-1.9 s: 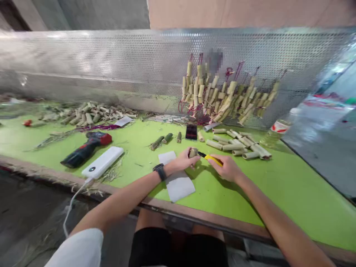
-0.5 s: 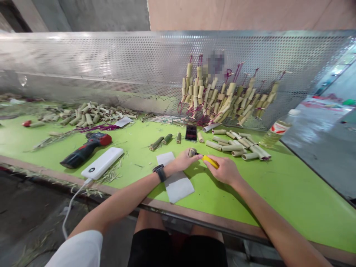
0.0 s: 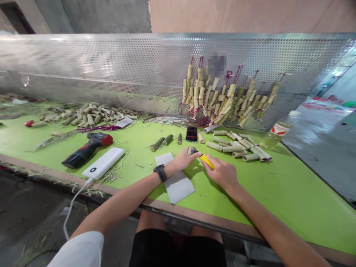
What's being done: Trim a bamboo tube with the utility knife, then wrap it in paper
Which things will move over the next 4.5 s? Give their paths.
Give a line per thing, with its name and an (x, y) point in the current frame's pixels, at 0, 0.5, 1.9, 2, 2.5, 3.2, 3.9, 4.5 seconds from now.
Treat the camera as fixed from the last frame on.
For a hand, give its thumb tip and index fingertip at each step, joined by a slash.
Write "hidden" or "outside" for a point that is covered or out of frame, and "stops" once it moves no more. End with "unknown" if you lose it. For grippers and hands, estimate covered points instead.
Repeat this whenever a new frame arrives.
left hand: (202, 153)/(193, 155) (202, 154)/(194, 156) (205, 157)/(198, 153) (206, 157)/(198, 153) (206, 155)/(196, 152) (206, 154)/(196, 152) (207, 160)/(195, 157) (207, 157)/(195, 156)

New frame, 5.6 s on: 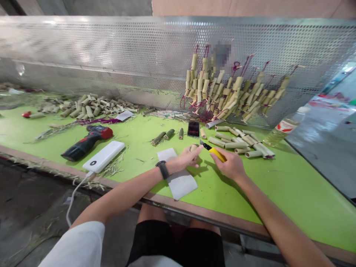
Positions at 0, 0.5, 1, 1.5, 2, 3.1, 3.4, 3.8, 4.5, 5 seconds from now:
left hand: (206, 145)/(196, 154) (197, 140)/(198, 151) (212, 159)/(201, 152) (210, 156)/(198, 154) stops
right hand: (211, 154)/(211, 150) (209, 157)/(208, 155) (208, 159)/(205, 159) (206, 158)/(206, 153) (207, 156)/(207, 153) (207, 157)/(205, 159) (206, 157)/(205, 154) (208, 156)/(206, 156) (208, 154)/(209, 151) (207, 158)/(205, 159)

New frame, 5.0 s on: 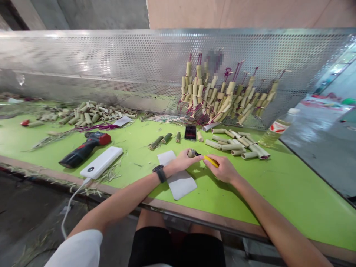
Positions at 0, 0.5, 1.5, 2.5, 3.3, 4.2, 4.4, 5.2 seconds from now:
left hand: (206, 157)/(196, 158) (205, 156)/(189, 159) (206, 158)/(193, 160) (203, 157)/(191, 157) stops
right hand: (204, 161)/(203, 161) (203, 160)/(203, 157) (203, 161)/(201, 163) (202, 160)/(200, 161) (203, 158)/(204, 155) (201, 160)/(201, 157) (205, 156)/(207, 154) (204, 157)/(206, 155)

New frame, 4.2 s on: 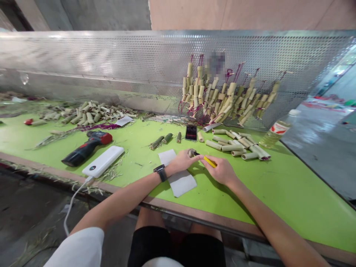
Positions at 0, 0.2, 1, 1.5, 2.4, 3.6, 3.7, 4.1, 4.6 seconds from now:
left hand: (204, 156)/(192, 159) (205, 155)/(189, 159) (202, 154)/(190, 160) (197, 150)/(192, 154) (205, 157)/(196, 157) (205, 156)/(197, 156) stops
right hand: (202, 160)/(201, 157) (205, 157)/(207, 154) (204, 157)/(206, 155) (205, 158)/(206, 162) (203, 161)/(203, 164) (202, 160)/(203, 164) (202, 160)/(204, 165) (201, 159)/(203, 158) (202, 159)/(202, 163)

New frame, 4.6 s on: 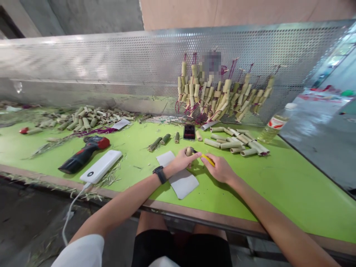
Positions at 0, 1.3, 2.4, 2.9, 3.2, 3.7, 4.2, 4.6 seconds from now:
right hand: (201, 159)/(201, 163) (201, 159)/(198, 161) (202, 160)/(202, 165) (201, 159)/(201, 156) (205, 156)/(206, 154) (201, 160)/(200, 164) (204, 155)/(206, 155) (200, 160)/(200, 162)

